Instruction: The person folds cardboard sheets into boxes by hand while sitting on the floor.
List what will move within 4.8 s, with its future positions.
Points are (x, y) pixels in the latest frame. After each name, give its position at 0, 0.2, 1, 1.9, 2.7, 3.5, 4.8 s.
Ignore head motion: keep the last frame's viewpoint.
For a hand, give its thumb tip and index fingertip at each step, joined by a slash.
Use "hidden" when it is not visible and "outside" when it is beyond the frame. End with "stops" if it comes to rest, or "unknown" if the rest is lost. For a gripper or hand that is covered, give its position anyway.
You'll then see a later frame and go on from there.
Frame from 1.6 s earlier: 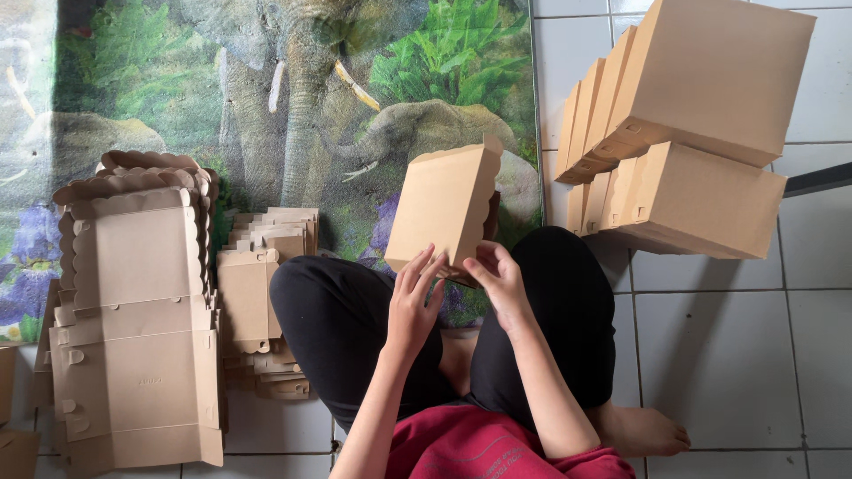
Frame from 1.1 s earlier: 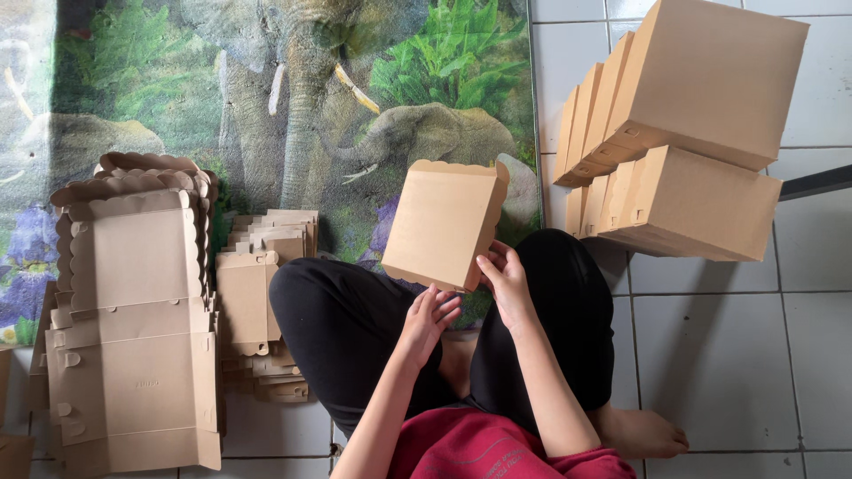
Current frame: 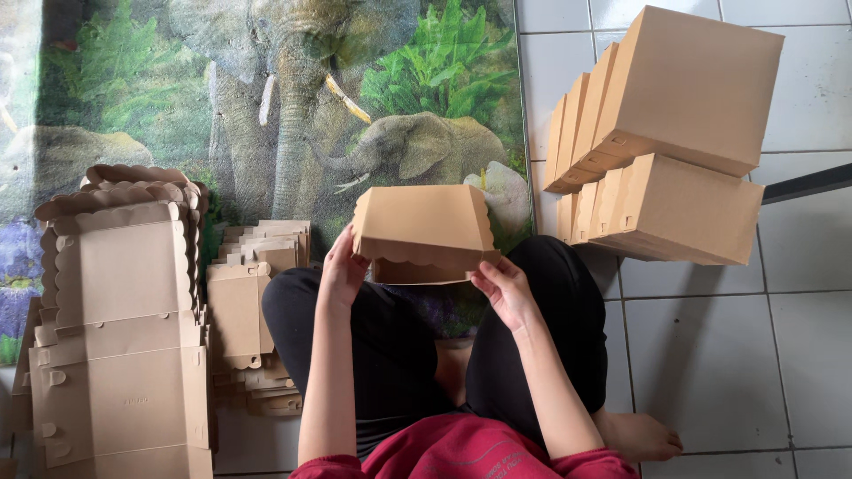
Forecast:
square brown cardboard box with scalloped lid: (422, 233) (420, 228) (408, 226) stops
left hand: (350, 231)/(354, 224) (338, 249)/(359, 244) (421, 272)/(417, 258) (409, 274)/(400, 270) (430, 273)/(424, 273) (436, 279)/(433, 275) (422, 274)/(422, 278)
right hand: (482, 262)/(485, 260) (470, 273)/(474, 269) (443, 282)/(459, 270) (440, 264)/(436, 261) (447, 269)/(448, 265) (447, 272)/(447, 270) (447, 288)/(428, 278)

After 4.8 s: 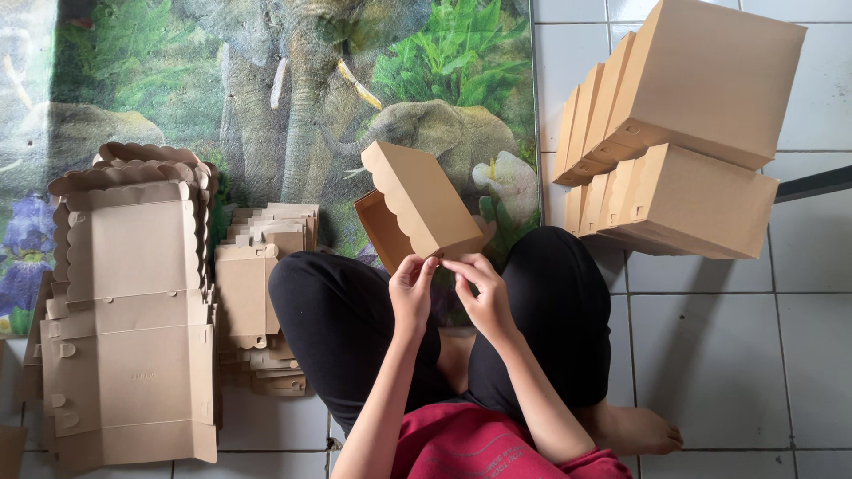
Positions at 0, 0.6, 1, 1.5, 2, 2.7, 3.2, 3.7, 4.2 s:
square brown cardboard box with scalloped lid: (418, 206) (434, 205) (437, 210) (440, 210) (441, 213) (439, 213) (449, 208) (460, 198) (449, 209)
left hand: (432, 260)/(432, 264) (450, 263)/(441, 260) (450, 267)/(442, 270) (445, 270)/(437, 271) (423, 272)/(418, 281) (415, 285)/(408, 263) (421, 254)/(417, 245) (453, 236)/(427, 218) (446, 251)/(417, 231)
right hand: (457, 273)/(439, 263) (462, 269)/(460, 250) (455, 272)/(450, 250) (458, 272)/(453, 250) (457, 278)/(454, 257) (483, 274)/(488, 230) (480, 273)/(492, 227) (470, 252)/(488, 215) (466, 266)/(478, 232)

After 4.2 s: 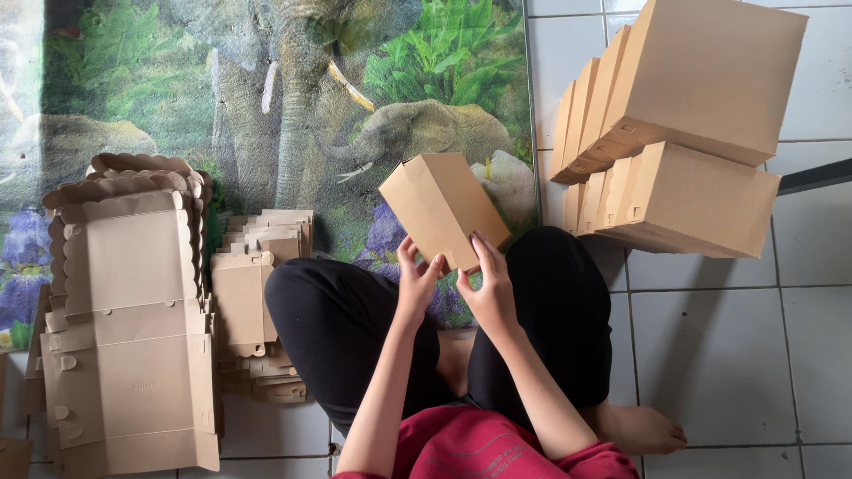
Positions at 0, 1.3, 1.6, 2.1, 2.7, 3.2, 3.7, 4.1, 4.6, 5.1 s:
square brown cardboard box with scalloped lid: (443, 213) (449, 235) (448, 235) (450, 234) (445, 234) (437, 234) (432, 237) (437, 235) (437, 228) (445, 224)
left hand: (441, 255)/(412, 235) (438, 237)/(406, 186) (432, 234)/(400, 184) (430, 228)/(401, 182) (427, 228)/(398, 182) (423, 227)/(393, 184) (419, 225)/(388, 180) (430, 225)/(399, 185) (425, 245)/(374, 234) (406, 239)/(387, 227)
right hand: (462, 271)/(472, 236) (477, 279)/(493, 251) (476, 283)/(491, 254) (483, 285)/(496, 253) (470, 291)/(486, 257) (461, 293)/(478, 260) (448, 298)/(465, 265) (428, 294)/(471, 254) (417, 308)/(422, 264) (419, 271)/(416, 243)

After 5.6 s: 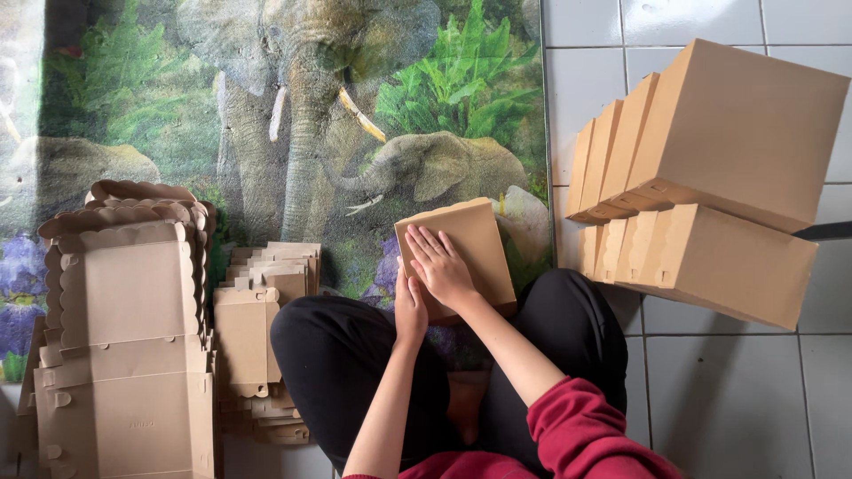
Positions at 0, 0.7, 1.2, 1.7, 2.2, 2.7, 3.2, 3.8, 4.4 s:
square brown cardboard box with scalloped lid: (457, 258) (451, 243) (452, 242) (440, 249) (476, 273) (590, 249) outside (832, 110) (832, 123)
left hand: (410, 276)/(401, 256) (410, 257)/(401, 240) (410, 259)/(404, 247) (386, 269)/(391, 271) (429, 306)/(433, 285) (516, 316)/(512, 269) (784, 223)/(739, 99) (713, 162)/(715, 87) (707, 192)/(700, 111)
right hand: (411, 262)/(404, 235) (480, 193)/(496, 169) (499, 247)/(502, 251) (474, 307)/(494, 283) (538, 299)/(545, 280) (666, 321)/(693, 319) (842, 239)/outside (824, 201)/(836, 214) (824, 214)/outside

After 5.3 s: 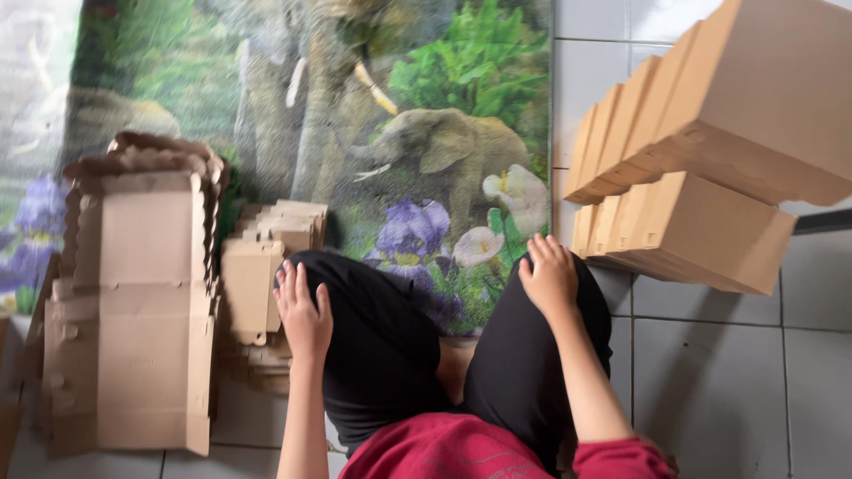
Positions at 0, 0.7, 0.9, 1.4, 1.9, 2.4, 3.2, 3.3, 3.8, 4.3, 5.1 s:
small flat die-cut cardboard box blank: (252, 289) (252, 289) (252, 289) (240, 302) (238, 296) (225, 291) (238, 293) (240, 293) (189, 264) (317, 191) (462, 213)
left hand: (323, 288)/(301, 265) (238, 336)/(223, 329) (271, 320)/(224, 320) (292, 331)/(268, 304) (266, 327)/(260, 310) (247, 328)/(239, 316) (249, 331)/(241, 307) (233, 333)/(234, 320) (165, 363)/(165, 312) (320, 265)/(290, 236) (465, 307)/(449, 283)
right hand: (523, 261)/(528, 242) (512, 239)/(520, 241) (515, 242)/(522, 243) (514, 243)/(521, 244) (513, 243)/(519, 244) (500, 234)/(506, 237) (506, 232)/(512, 236) stops

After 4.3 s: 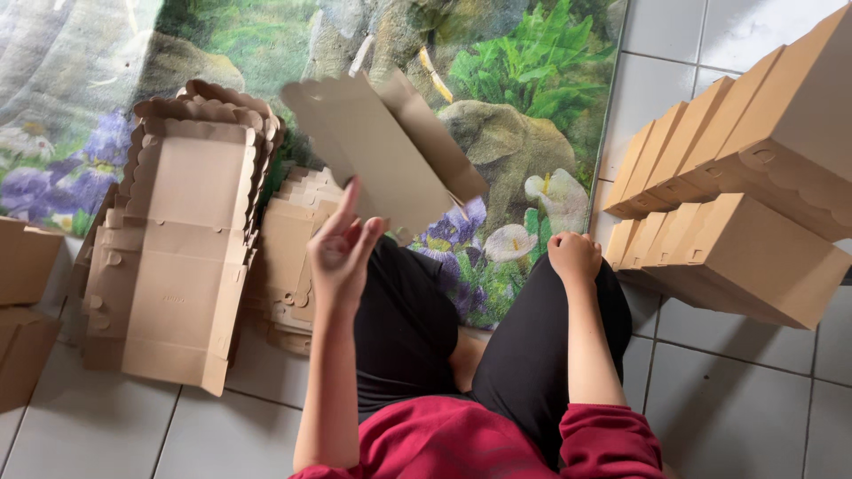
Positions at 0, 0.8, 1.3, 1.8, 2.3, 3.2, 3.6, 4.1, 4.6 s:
small flat die-cut cardboard box blank: (383, 153) (506, 208) (507, 212) (510, 209) (510, 204) (428, 232) (437, 253) (462, 177) (482, 168)
left hand: (378, 221)/(355, 188) (493, 300)/(481, 273) (476, 291)/(473, 287) (464, 281)/(457, 278) (444, 255)/(446, 258) (346, 232)/(348, 232) (368, 225)/(372, 226) (324, 185)/(349, 177) (376, 193)/(380, 184)
right hand: (555, 238)/(556, 244) (554, 235)/(556, 239) (551, 243)/(552, 247) (483, 292)/(480, 282) (491, 275)/(488, 277) (504, 235)/(525, 220) (489, 253)/(501, 231) (543, 207)/(552, 197) (484, 244)/(483, 271)

